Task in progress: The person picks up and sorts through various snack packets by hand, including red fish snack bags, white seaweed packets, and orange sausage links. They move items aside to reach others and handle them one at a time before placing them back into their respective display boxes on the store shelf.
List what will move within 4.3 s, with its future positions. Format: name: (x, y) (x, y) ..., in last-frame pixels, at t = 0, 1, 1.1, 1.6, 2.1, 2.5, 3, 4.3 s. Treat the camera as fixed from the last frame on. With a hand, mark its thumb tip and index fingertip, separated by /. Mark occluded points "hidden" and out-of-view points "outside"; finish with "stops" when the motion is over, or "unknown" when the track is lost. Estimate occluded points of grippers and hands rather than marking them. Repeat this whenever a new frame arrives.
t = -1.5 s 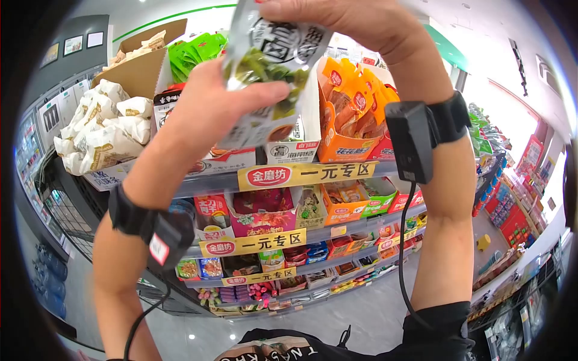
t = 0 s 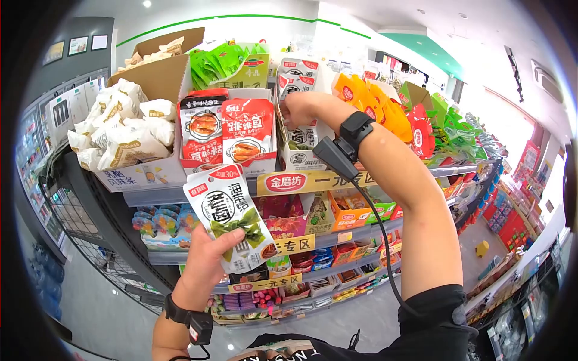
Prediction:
white seaweed snack packet: (229, 217) (213, 188) (202, 191) (193, 208) (194, 209) (207, 180) (198, 183) (193, 203)
white seaweed snack packet: (300, 135) (262, 171) (245, 175) (221, 187) (223, 194) (236, 171) hidden hidden
white seaweed snack packet: hidden (299, 123) (299, 123) (298, 121) (309, 88) (328, 112) (227, 154) (218, 187)
white seaweed snack packet: hidden hidden hidden hidden (303, 134) (301, 129) (299, 124) (299, 120)
left hand: (242, 233)/(239, 210) (230, 213)/(221, 180) (216, 217)/(207, 183) (199, 227)/(189, 191) (205, 229)/(205, 192) (223, 208)/(210, 135) (203, 202)/(200, 164) (196, 223)/(195, 179)
right hand: (291, 133)/(291, 120) (270, 74)/(265, 79) (297, 81)/(296, 84) (304, 99)/(300, 96) (315, 53)/(320, 53) (310, 63)/(301, 48) (303, 93)/(304, 95) (297, 94)/(297, 94)

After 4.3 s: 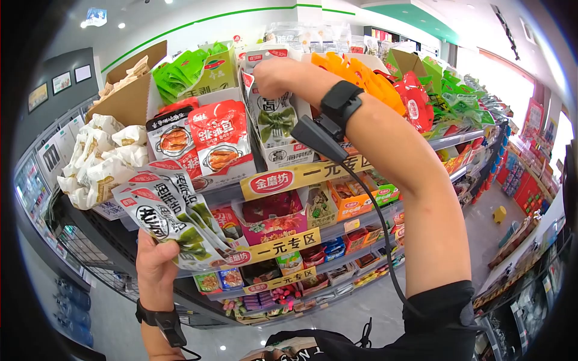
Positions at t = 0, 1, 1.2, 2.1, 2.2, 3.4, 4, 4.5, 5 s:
white seaweed snack packet: (170, 226) (170, 112) (158, 137) (160, 199) (157, 203) (149, 189) (167, 203) (137, 231) (146, 235)
white seaweed snack packet: (275, 113) (234, 82) (218, 100) (183, 160) (182, 166) hidden hidden hidden hidden
white seaweed snack packet: hidden (286, 123) (286, 123) hidden hidden (219, 53) (141, 148) (152, 181) (166, 183)
white seaweed snack packet: hidden hidden hidden hidden hidden (279, 131) (279, 131) (279, 131) (295, 132)
left hand: (173, 246)/(171, 199) (186, 139)/(170, 97) (178, 167)/(166, 113) (166, 220)/(166, 180) (164, 224)/(163, 185) (182, 216)/(154, 149) (180, 231)/(159, 181) (148, 251)/(137, 198) (159, 257)/(146, 206)
right hand: (268, 85)/(269, 85) (216, 20)/(211, 11) (187, 39)/(180, 49) (288, 148)/(275, 123) (286, 149)/(277, 137) (236, 57)/(232, 40) (141, 127)/(154, 111) (261, 113)/(261, 115) (285, 142)/(280, 130)

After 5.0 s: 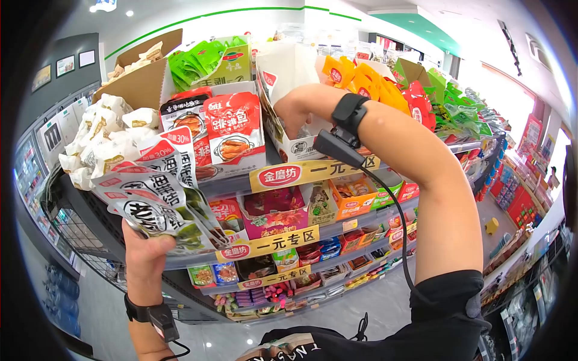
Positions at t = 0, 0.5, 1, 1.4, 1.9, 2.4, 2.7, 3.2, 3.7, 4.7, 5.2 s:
white seaweed snack packet: (155, 218) (161, 223) (159, 203) (215, 183) (220, 177) (182, 147) (164, 157) (183, 117) hidden hidden hidden
white seaweed snack packet: (185, 164) (182, 173) (192, 168) (262, 145) hidden hidden hidden hidden hidden hidden hidden
white seaweed snack packet: (305, 129) (300, 125) (301, 73) (289, 166) (229, 89) (218, 122) (203, 122) (238, 76) hidden hidden hidden
white seaweed snack packet: (267, 90) (267, 90) (267, 90) (267, 90) (267, 90) (267, 90) (267, 90) (313, 60) (329, 29) (312, 78) (312, 108)
left hand: (170, 241)/(156, 189) (171, 244)/(159, 195) (168, 235)/(172, 181) (228, 218)/(229, 153) (234, 204)/(219, 152) (172, 159)/(193, 127) (164, 174)/(174, 134) (197, 145)/(196, 97) (330, 47)/(322, 25) (315, 94)/(299, 69) (320, 95)/(312, 86)
right hand: (295, 138)/(289, 127) (292, 127)/(287, 114) (354, 65)/(344, 58) (289, 151)/(278, 134) (246, 80)/(225, 91) (243, 22)/(241, 36) (264, 90)/(282, 86) (308, 26)/(310, 28) outside (352, 24)/(313, 29) (304, 52)/(311, 44)

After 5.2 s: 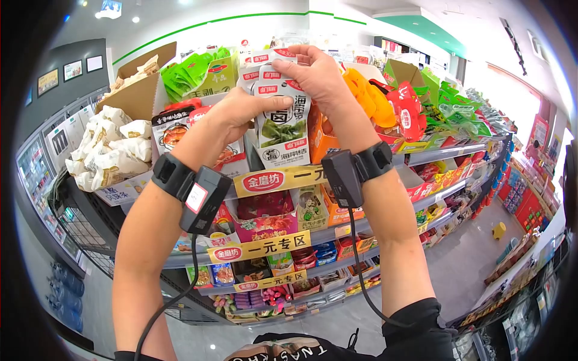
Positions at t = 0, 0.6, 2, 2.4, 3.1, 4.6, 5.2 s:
white seaweed snack packet: (283, 116) (286, 120) (287, 124) (286, 123) (286, 120) (284, 118) (267, 116)
left hand: (292, 102)/(288, 93) (285, 113)/(269, 88) (274, 98)/(286, 93) (278, 85)/(278, 83) (256, 88)/(289, 72) (292, 84)/(286, 89) (305, 82)/(283, 85)
right hand: (276, 61)/(288, 52) (282, 66)/(302, 66) (297, 155)/(303, 138) (293, 156)/(296, 148) (297, 159)/(294, 146) (299, 157)/(297, 141) (280, 148)/(279, 144)

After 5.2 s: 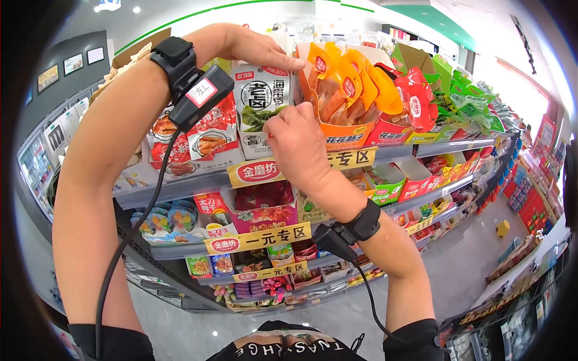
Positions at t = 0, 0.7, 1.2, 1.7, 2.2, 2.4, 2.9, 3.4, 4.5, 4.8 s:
left hand: (304, 63)/(281, 68) (265, 107)/(280, 51) (258, 20)/outside (162, 293)/(153, 265) (170, 278)/(168, 287) (223, 243)/(217, 251) (391, 206)/(396, 199) (272, 40)/(266, 33) (193, 49)/(185, 46) (200, 34)/(190, 35)
right hand: (276, 135)/(274, 132) (288, 159)/(281, 131) (307, 178)/(302, 152) (356, 211)/(356, 200) (364, 261)/(363, 255) (361, 274)/(361, 269) (367, 286)/(367, 281) (352, 291)/(353, 287) (344, 303)/(347, 296) (354, 282)/(353, 273)

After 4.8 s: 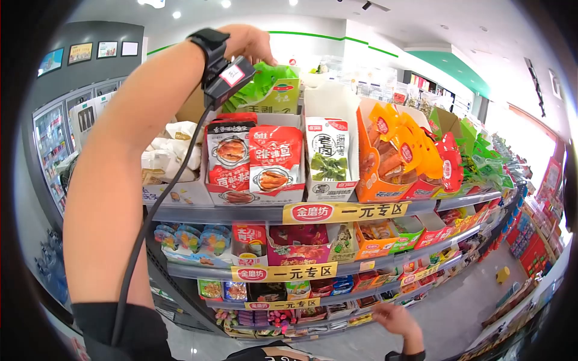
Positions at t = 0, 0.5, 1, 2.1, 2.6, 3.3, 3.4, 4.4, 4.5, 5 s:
green snack packet: hidden (249, 83) (266, 83) (257, 90) (261, 88) (246, 100) (245, 98) (235, 91) (236, 91) (255, 75)
left hand: (272, 65)/(258, 61) (115, 46)/(126, 43) (94, 300)/(96, 296) (164, 304)/(168, 303) (183, 306)/(184, 306) (162, 298)/(165, 298) (162, 298)/(166, 299) (165, 302)/(168, 303) (168, 302)/(170, 303) (168, 313)/(171, 313)
right hand: (374, 318)/(374, 310) (267, 67)/(276, 55) (275, 90)/(276, 75) (224, 93)/(255, 79) (272, 73)/(257, 67) (234, 101)/(243, 75) (237, 94)/(242, 69) (223, 109)/(244, 74) (231, 113)/(243, 77) (259, 72)/(265, 68)

